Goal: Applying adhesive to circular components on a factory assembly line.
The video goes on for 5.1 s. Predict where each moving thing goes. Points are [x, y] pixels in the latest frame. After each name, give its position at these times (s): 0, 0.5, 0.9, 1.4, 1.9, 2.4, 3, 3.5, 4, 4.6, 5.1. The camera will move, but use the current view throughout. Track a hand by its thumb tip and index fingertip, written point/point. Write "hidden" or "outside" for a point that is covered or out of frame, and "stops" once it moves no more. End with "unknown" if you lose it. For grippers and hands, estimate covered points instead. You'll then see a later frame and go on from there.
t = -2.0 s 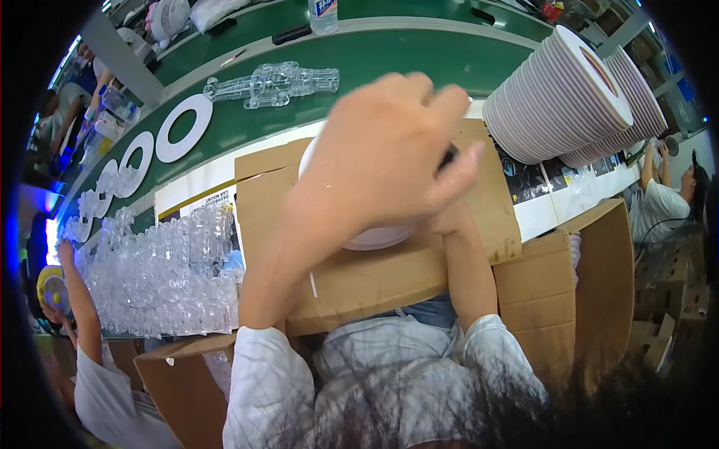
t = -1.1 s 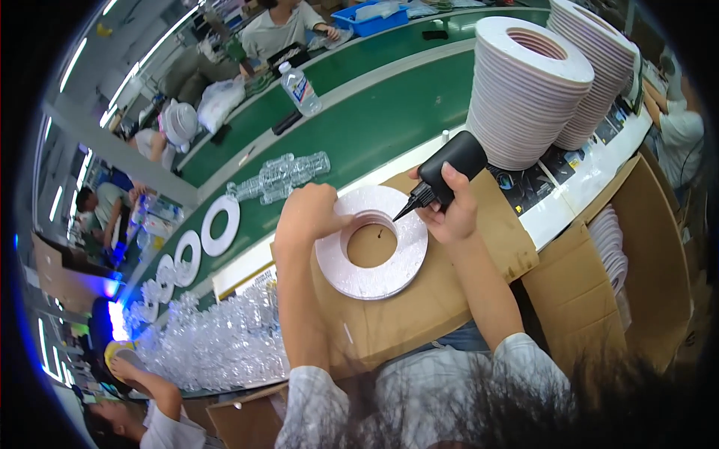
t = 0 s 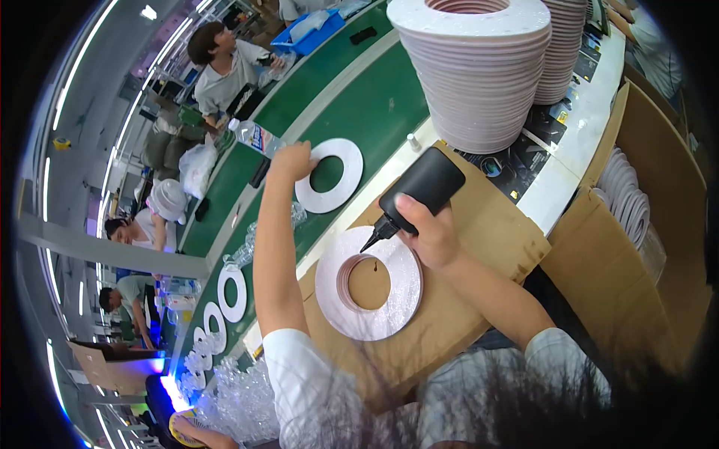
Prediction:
black glue bottle: [419, 193] [370, 203] [363, 217] [364, 215] [374, 215] hidden hidden hidden hidden hidden hidden
flat white ring: [328, 175] [263, 250] stops
left hand: [314, 155]/[305, 153] [348, 206]/[348, 170] [363, 223]/[367, 196] [364, 221]/[370, 197] [386, 230]/[366, 195] [337, 212]/[314, 222] [330, 202]/[312, 212] [328, 202]/[313, 213] [329, 202]/[313, 215] [330, 198]/[317, 212] [334, 197]/[318, 212]
right hand: [398, 194]/[391, 193] [346, 226]/[344, 201] [349, 236]/[341, 209] [347, 233]/[347, 221] [353, 239]/[356, 216] [340, 231]/[349, 222] [344, 219]/[343, 206] [346, 222]/[341, 206] [347, 217]/[353, 211] [349, 215]/[356, 208] [353, 217]/[362, 210]

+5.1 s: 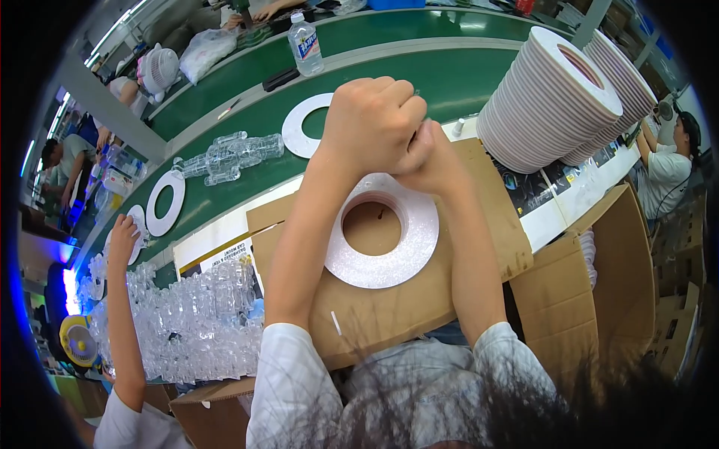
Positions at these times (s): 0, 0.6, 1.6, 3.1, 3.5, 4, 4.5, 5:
left hand: [415, 120]/[393, 123] [414, 130]/[395, 131] [435, 131]/[412, 138] [435, 136]/[410, 142] [433, 136]/[412, 142] [447, 140]/[422, 147] stops
right hand: [392, 154]/[403, 153] [380, 168]/[391, 155] [399, 172]/[408, 150] [404, 185]/[418, 176] [405, 185]/[414, 174] [413, 179]/[423, 168] [427, 177]/[441, 172] [425, 181]/[440, 172]

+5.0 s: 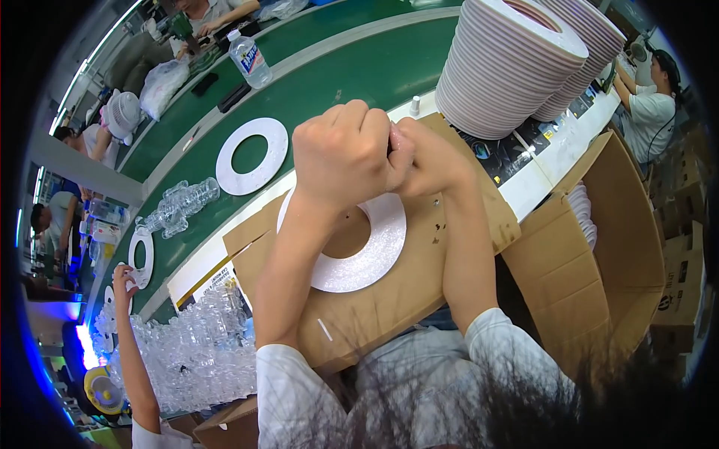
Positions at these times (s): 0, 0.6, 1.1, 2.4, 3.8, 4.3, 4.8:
left hand: [389, 128]/[367, 144] [388, 123]/[363, 141] [385, 121]/[364, 141] [389, 146]/[364, 157] [405, 141]/[370, 149] [431, 176]/[407, 192] [436, 190]/[414, 196]
right hand: [381, 172]/[395, 160] [377, 167]/[384, 160] [385, 169]/[387, 156] [369, 214]/[372, 190] [356, 184]/[361, 157] [395, 223]/[404, 196] [404, 221]/[416, 195]

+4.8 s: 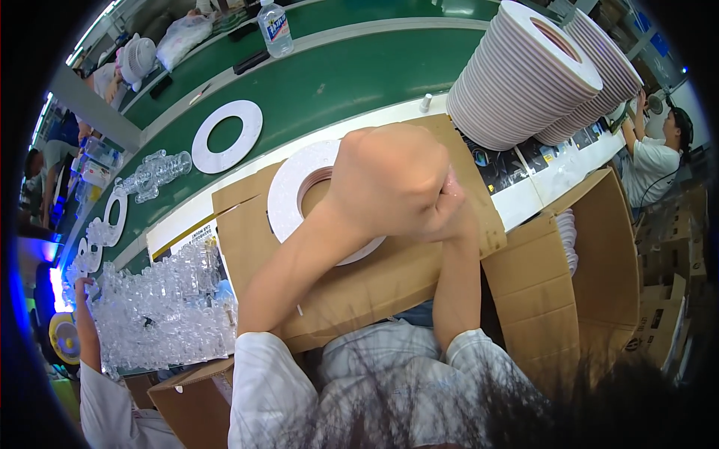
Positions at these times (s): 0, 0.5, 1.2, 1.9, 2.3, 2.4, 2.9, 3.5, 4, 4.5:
black glue bottle: hidden hidden hidden hidden hidden hidden hidden [424, 131] [442, 128] [444, 129]
flat white ring: [330, 201] [330, 201] [330, 201] [330, 201] [330, 201] [330, 201] [330, 201] [330, 201] [330, 201] [323, 182]
left hand: [435, 178]/[414, 179] [432, 170]/[409, 179] [412, 177]/[390, 180] [418, 179]/[391, 180] [417, 178]/[389, 176] [417, 179]/[390, 176] [414, 178]/[388, 177] [353, 133]/[349, 81] [308, 192]/[325, 133] [305, 169]/[319, 114]
right hand: [396, 207]/[412, 184] [394, 205]/[412, 191] [363, 239]/[374, 179] [357, 238]/[373, 171] [356, 222]/[374, 165] [356, 222]/[376, 164] [357, 227]/[372, 169] [398, 142]/[393, 131] [448, 118]/[405, 118] [452, 120]/[409, 119]

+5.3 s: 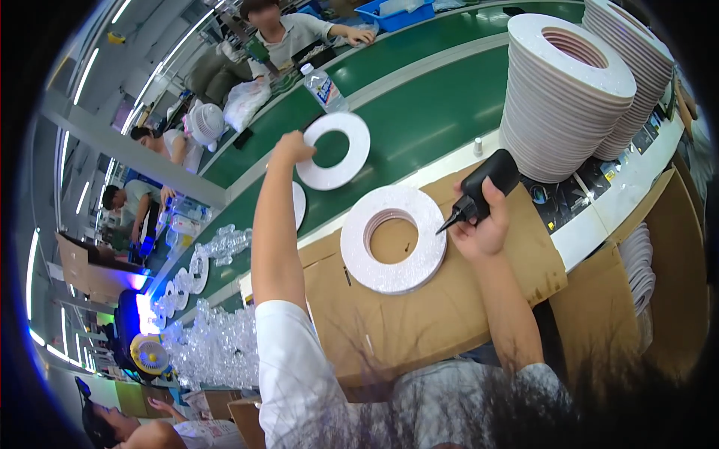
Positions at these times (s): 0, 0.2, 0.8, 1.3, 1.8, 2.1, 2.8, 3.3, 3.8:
black glue bottle: [483, 189] [490, 194] [460, 190] [468, 204] [466, 207] [459, 200] [462, 217] [458, 217] [464, 192]
flat white ring: [333, 150] [333, 164] [309, 183] stops
left hand: [313, 153]/[302, 143] [323, 160]/[308, 150] [437, 171]/[425, 135] [467, 196]/[443, 199] [462, 197]/[439, 203] [473, 213]/[445, 189] [464, 235]/[435, 222] [462, 237]/[432, 223] [453, 201]/[454, 157]
right hand: [492, 177]/[455, 187] [497, 184]/[461, 191] [435, 201]/[441, 176] [423, 237]/[428, 211] [420, 238]/[430, 205] [433, 235]/[439, 207] [437, 243]/[440, 218] [438, 245]/[439, 219] [468, 216]/[444, 169]

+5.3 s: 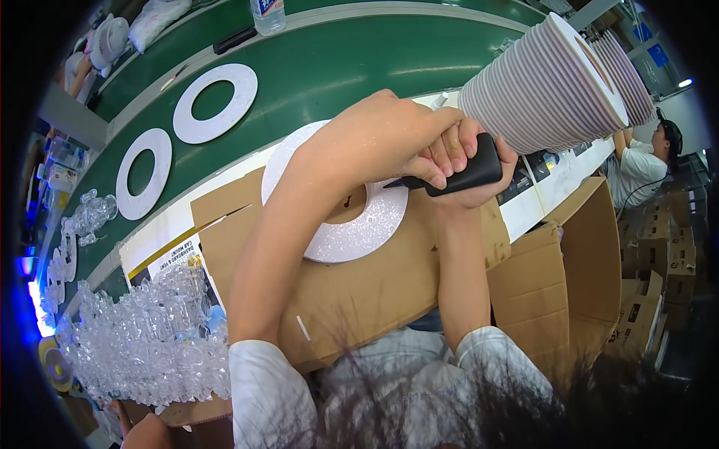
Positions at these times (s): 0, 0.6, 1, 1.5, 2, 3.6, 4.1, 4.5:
black glue bottle: [461, 168] [459, 166] [473, 171] [473, 175] [471, 174] [456, 157] stops
left hand: [439, 172]/[442, 141] [435, 171]/[440, 136] [437, 148]/[437, 106] [331, 133]/[313, 99] [307, 167]/[290, 133] [307, 158]/[308, 129] [311, 148]/[317, 128] [311, 153]/[312, 132]
right hand: [507, 139]/[474, 155] [506, 140]/[473, 153] [519, 137]/[493, 151] [514, 143]/[487, 162] [513, 144]/[486, 161] [499, 132]/[471, 144] stops

